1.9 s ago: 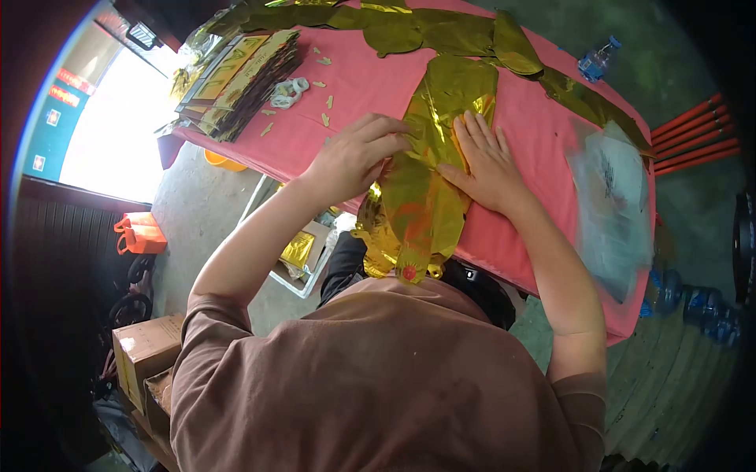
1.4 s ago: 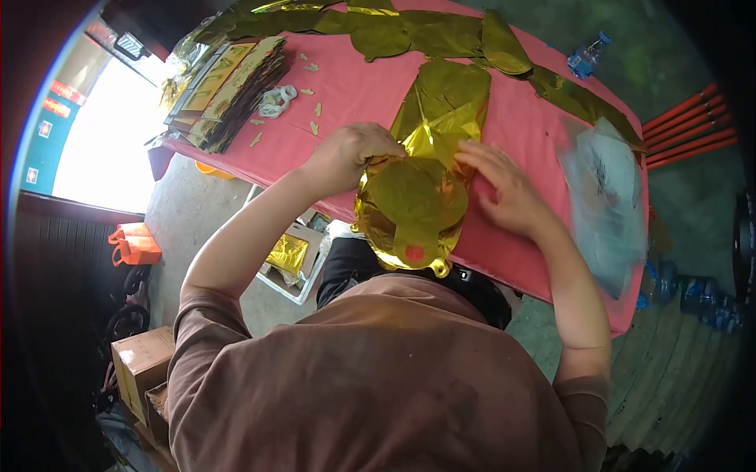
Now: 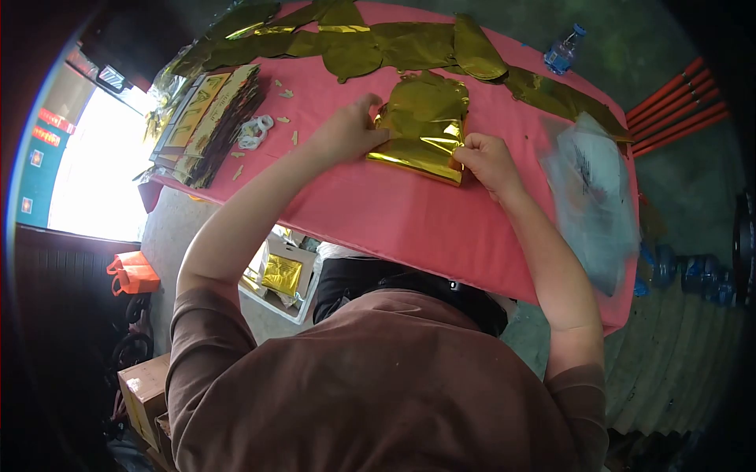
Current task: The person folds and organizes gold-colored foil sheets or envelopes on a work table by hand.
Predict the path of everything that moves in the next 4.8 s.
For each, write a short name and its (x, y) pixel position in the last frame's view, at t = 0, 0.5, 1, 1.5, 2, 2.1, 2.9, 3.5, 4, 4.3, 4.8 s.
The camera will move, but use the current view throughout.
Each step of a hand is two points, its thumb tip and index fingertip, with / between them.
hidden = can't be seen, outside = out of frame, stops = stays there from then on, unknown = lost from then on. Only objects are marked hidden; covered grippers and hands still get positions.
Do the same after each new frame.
left hand: (387, 131)/(379, 114) (412, 193)/(428, 158) (412, 195)/(422, 162) (360, 146)/(375, 130) (366, 145)/(377, 133) (366, 143)/(377, 133) (387, 131)/(385, 104) (378, 143)/(372, 127) (360, 146)/(366, 131) (368, 138)/(382, 125) (385, 126)/(386, 126)
right hand: (455, 152)/(458, 159) (459, 153)/(462, 153) (426, 160)/(438, 125) unknown

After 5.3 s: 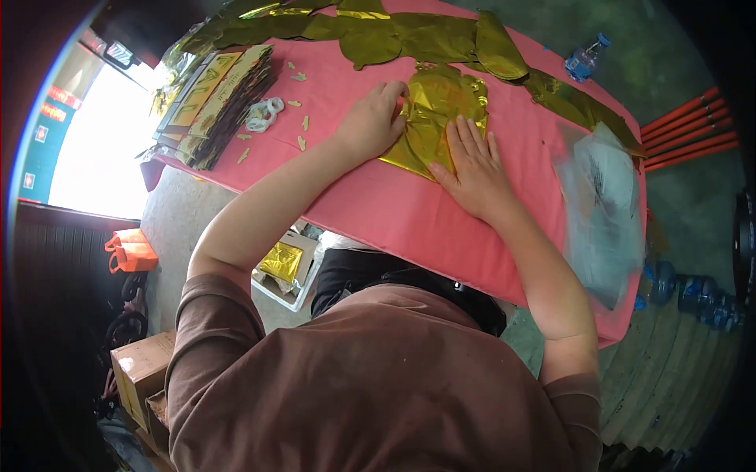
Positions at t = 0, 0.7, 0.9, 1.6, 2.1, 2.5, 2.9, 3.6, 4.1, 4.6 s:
right hand: (434, 165)/(455, 122) (483, 153)/(490, 128) (476, 156)/(484, 128) (480, 157)/(481, 134) (473, 151)/(474, 136) (471, 121)/(482, 110) (468, 117)/(476, 114) (467, 121)/(476, 115) (470, 121)/(482, 125) (474, 116)/(480, 123)

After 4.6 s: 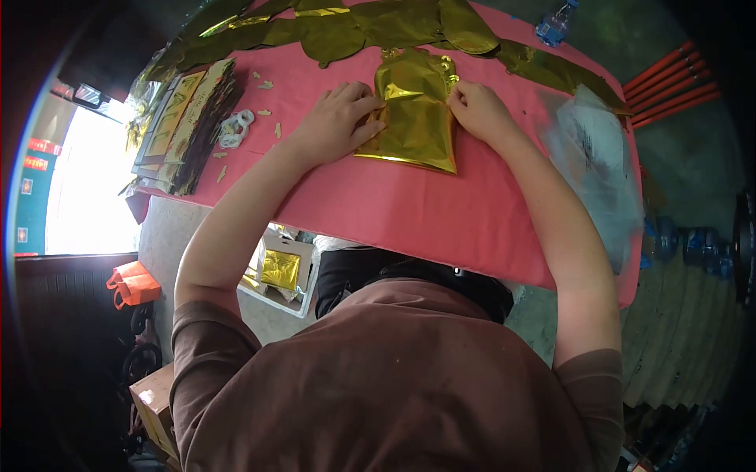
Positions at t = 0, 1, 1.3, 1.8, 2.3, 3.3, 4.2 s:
gold foil balloon: (415, 112) (414, 110) (414, 108) (416, 116) (423, 127) stops
left hand: (379, 124)/(379, 105) (375, 128)/(379, 104) (375, 129)/(379, 104) (380, 105)/(369, 73) (383, 112)/(379, 110) (387, 116)/(374, 123) (366, 113)/(368, 125)
right hand: (448, 95)/(456, 102) (443, 104)/(460, 93) (442, 102)/(454, 101) (452, 109)/(458, 107) (452, 117)/(451, 112) (454, 116)/(450, 113) (451, 123)/(450, 120)

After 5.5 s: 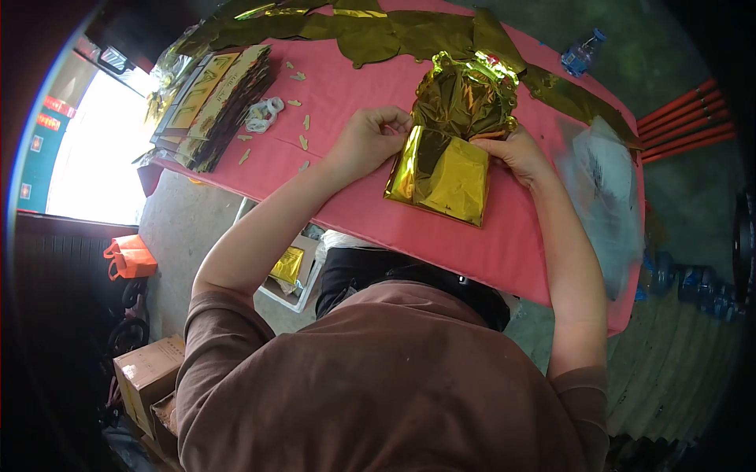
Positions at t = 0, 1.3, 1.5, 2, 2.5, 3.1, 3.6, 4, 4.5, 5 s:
gold foil balloon: (449, 144) (450, 150) (448, 150) (448, 151) (448, 152) (449, 161) (447, 157) (444, 157) (449, 172) (453, 185)
left hand: (407, 136)/(412, 131) (414, 133)/(410, 134) (412, 135)/(408, 136) (410, 132)/(407, 136) (411, 133)/(405, 138) (409, 137)/(400, 132) (414, 133)/(399, 136) (417, 135)/(405, 138) (412, 139)/(408, 142) (415, 168)/(440, 160)
right hand: (473, 142)/(471, 133) (473, 147)/(470, 139) (477, 140)/(475, 140) (475, 145)/(473, 144) (478, 140)/(479, 143) (480, 150)/(476, 133) (480, 151)/(478, 146) (480, 148)/(479, 144) (484, 151)/(489, 150) (485, 164)/(487, 162)

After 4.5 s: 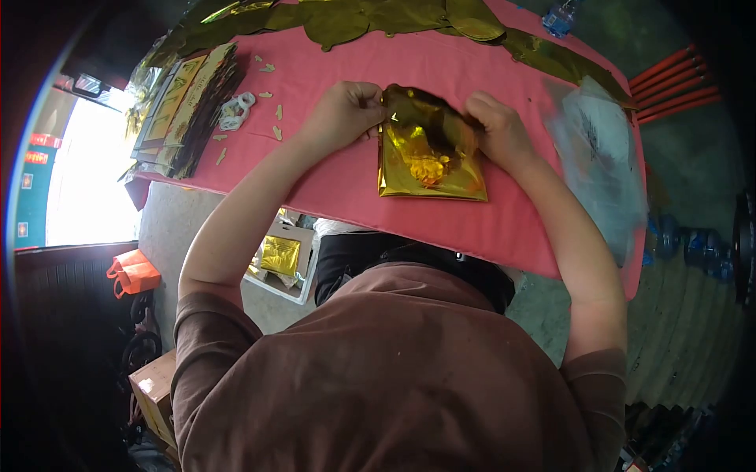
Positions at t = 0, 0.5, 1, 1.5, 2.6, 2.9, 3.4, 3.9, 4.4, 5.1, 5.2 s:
gold foil balloon: (431, 144) (435, 157) (436, 156) (423, 153) (421, 157) (420, 156) (430, 144) (427, 139) (427, 138) (451, 53) (460, 73)
left hand: (388, 114)/(385, 118) (391, 143)/(417, 131) (402, 187)/(422, 164) (410, 190)/(423, 167) (380, 147)/(406, 116) (354, 112)/(361, 95) (368, 135)/(369, 125) (374, 141)/(382, 129) (376, 141)/(381, 126) (390, 72)/(395, 62) (393, 90)/(402, 80)
right hand: (467, 118)/(472, 117) (469, 131)/(471, 129) (491, 126)/(488, 116) (436, 156)/(431, 114) (446, 172)/(444, 125) (447, 165)/(448, 120) (515, 113)/(507, 100) (464, 149)/(475, 129) (466, 146)/(476, 125) (503, 119)/(515, 90) (503, 130)/(508, 92)

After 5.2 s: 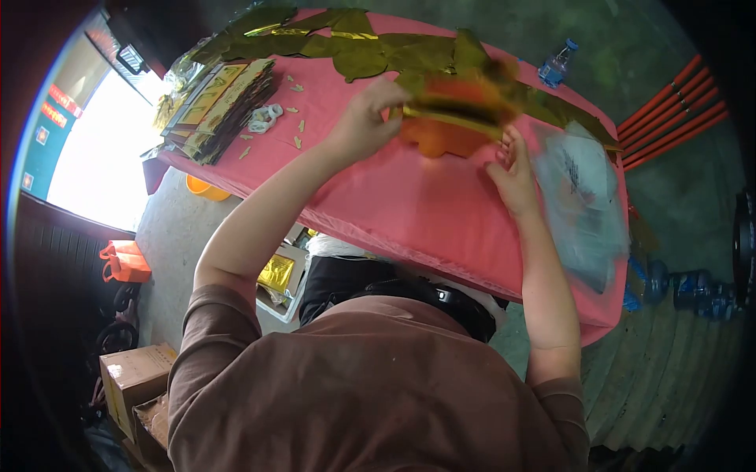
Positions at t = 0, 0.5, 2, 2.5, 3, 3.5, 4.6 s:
gold foil balloon: (455, 109) (434, 139) (427, 196) (425, 184) stops
left hand: (399, 117)/(407, 109) (403, 138)/(413, 126) (371, 209)/(392, 183) (395, 148)/(399, 119) (402, 153)/(406, 119) (407, 155)/(410, 119) (398, 190)/(416, 152)
right hand: (489, 162)/(496, 129) (455, 169)/(453, 142) (471, 181)/(464, 160) (434, 183)/(443, 144) (440, 165)/(445, 133) (433, 153)/(442, 121) unknown

